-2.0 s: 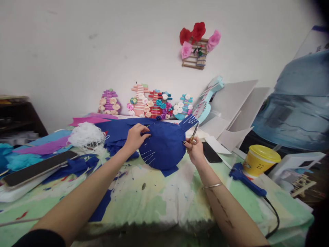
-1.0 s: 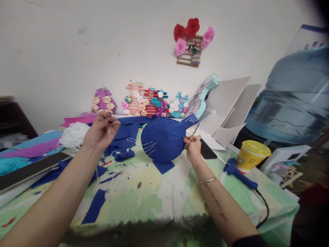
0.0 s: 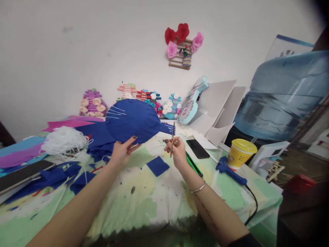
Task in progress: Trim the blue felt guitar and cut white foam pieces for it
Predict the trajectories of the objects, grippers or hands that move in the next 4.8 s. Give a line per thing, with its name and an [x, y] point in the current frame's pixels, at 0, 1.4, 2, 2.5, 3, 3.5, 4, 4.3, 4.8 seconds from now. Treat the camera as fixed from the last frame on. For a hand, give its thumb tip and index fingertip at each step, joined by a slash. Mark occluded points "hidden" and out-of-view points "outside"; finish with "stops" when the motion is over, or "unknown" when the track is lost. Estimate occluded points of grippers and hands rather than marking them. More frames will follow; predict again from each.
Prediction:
blue felt guitar with white strings: [134, 121] [135, 133] stops
gold scissors: [173, 139] [162, 160] [160, 162] [161, 161] [164, 157] [162, 159] [164, 156] [162, 159] [161, 161]
left hand: [136, 137]/[133, 137] [120, 134]/[123, 135] [120, 135]/[122, 136] [121, 135]/[123, 136] [118, 134]/[120, 134] [118, 135]/[121, 135] stops
right hand: [166, 141]/[173, 142] [166, 168]/[168, 161] [165, 164]/[167, 161] [165, 162]/[167, 161] [165, 163]/[170, 157] [165, 163]/[170, 159] [164, 161]/[171, 157] [163, 165]/[169, 159] [163, 166]/[168, 161]

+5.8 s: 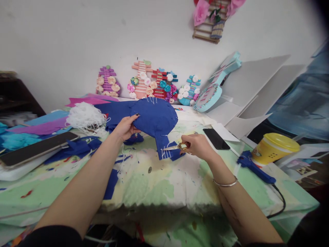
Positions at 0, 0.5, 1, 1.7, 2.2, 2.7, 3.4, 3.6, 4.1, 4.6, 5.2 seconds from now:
blue felt guitar with white strings: [154, 118] [153, 117] [154, 117] [153, 115] [146, 98] [160, 108] [152, 99] [157, 101] [174, 121] [177, 113] [173, 110]
gold scissors: [179, 147] [181, 144] [179, 148] [182, 141] [192, 136] [195, 137] [205, 142] stops
left hand: [139, 116]/[142, 117] [139, 116]/[141, 117] [140, 116]/[141, 118] [139, 116]/[141, 118] [136, 112]/[136, 114] [146, 118]/[147, 119] [145, 117]/[142, 119] [146, 119]/[144, 121] [152, 125]/[162, 121] [142, 117]/[144, 107] [177, 139]/[176, 136]
right hand: [180, 149]/[188, 147] [180, 149]/[188, 145] [180, 151]/[185, 146] [180, 145]/[189, 142] [197, 137]/[194, 133] [181, 136]/[179, 136] [177, 160]/[172, 156] [185, 135]/[185, 137] [204, 122]/[196, 125] [194, 128]/[194, 126] [186, 130]/[188, 124]

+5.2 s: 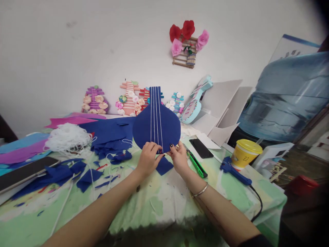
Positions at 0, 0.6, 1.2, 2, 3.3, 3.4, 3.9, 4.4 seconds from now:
blue felt guitar with white strings: [157, 127] [157, 126] [163, 126] [168, 124] [165, 141] stops
left hand: [163, 153]/[162, 150] [161, 151]/[161, 154] [152, 145]/[157, 146] [144, 153]/[146, 155] [146, 138]/[158, 150] [146, 138]/[159, 149] [151, 141]/[164, 152] [150, 140]/[160, 152]
right hand: [170, 143]/[173, 138] [170, 144]/[173, 138] [175, 142]/[177, 138] [178, 141]/[180, 138] [176, 145]/[178, 143] [176, 145]/[181, 139] [160, 161]/[159, 157] [161, 163]/[163, 158]

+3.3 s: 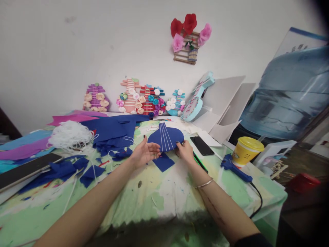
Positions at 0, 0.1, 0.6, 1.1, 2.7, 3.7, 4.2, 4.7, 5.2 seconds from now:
blue felt guitar with white strings: [166, 138] [165, 139] [165, 140] [165, 140] [166, 140] [135, 117] [134, 123] [136, 123] [151, 126]
left hand: [146, 135]/[159, 147] [146, 135]/[159, 146] [151, 138]/[165, 149] [151, 137]/[161, 149] [154, 142]/[152, 141] [120, 130]/[117, 127] [120, 132]/[119, 128] [121, 131]/[121, 127] [134, 130]/[133, 127]
right hand: [177, 142]/[179, 140] [177, 142]/[182, 137] [161, 158]/[160, 154] [162, 160]/[163, 155] [167, 164]/[160, 162] [164, 157]/[161, 155] [159, 133]/[155, 133] [157, 132]/[157, 131] [174, 109]/[179, 107]

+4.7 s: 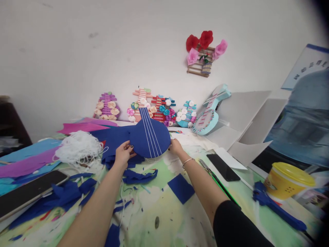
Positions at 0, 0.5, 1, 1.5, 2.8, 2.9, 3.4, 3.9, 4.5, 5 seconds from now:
blue felt guitar with white strings: [150, 137] [167, 142] [179, 150] [179, 153] [164, 147] [160, 152] [158, 155] stops
small white foam piece: hidden [200, 125] [204, 110] [205, 115] [207, 132] [200, 144] [183, 177] [183, 188] [183, 190] [184, 192]
green utility knife: [218, 183] [218, 183] [218, 183] [218, 183] [218, 183] [218, 183] [218, 183] [218, 183] [218, 183] [211, 174]
left hand: [134, 146]/[133, 141] [150, 147]/[148, 142] [161, 153]/[157, 147] [162, 157]/[158, 151] [147, 152]/[146, 148] [145, 153]/[144, 149] [178, 171]/[177, 165] [183, 195]/[184, 183] [182, 195]/[183, 185] [181, 192]/[182, 188]
right hand: [170, 147]/[170, 146] [196, 126]/[201, 123] [204, 112]/[208, 111] [205, 117]/[207, 117] [212, 132]/[211, 131] [205, 145]/[203, 143] [185, 182]/[185, 177] [189, 194]/[187, 187] [191, 197]/[184, 185] [226, 185]/[227, 178]

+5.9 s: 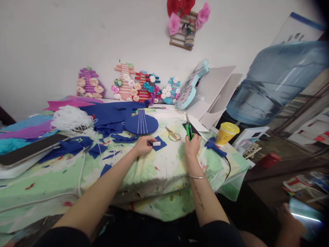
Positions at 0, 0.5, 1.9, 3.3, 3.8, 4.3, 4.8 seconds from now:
small white foam piece: [157, 143] [158, 144] [168, 158] stops
green utility knife: [189, 129] [190, 128] [179, 174] [177, 173] [176, 171] [176, 173] [176, 175]
left hand: [150, 147]/[157, 142] [155, 145]/[158, 143] [166, 159]/[169, 158] stops
right hand: [189, 136]/[191, 135] [188, 135]/[190, 133] [186, 199]/[182, 181] [183, 199]/[180, 180] [181, 193]/[177, 173] [181, 197]/[177, 176] [183, 201]/[178, 179]

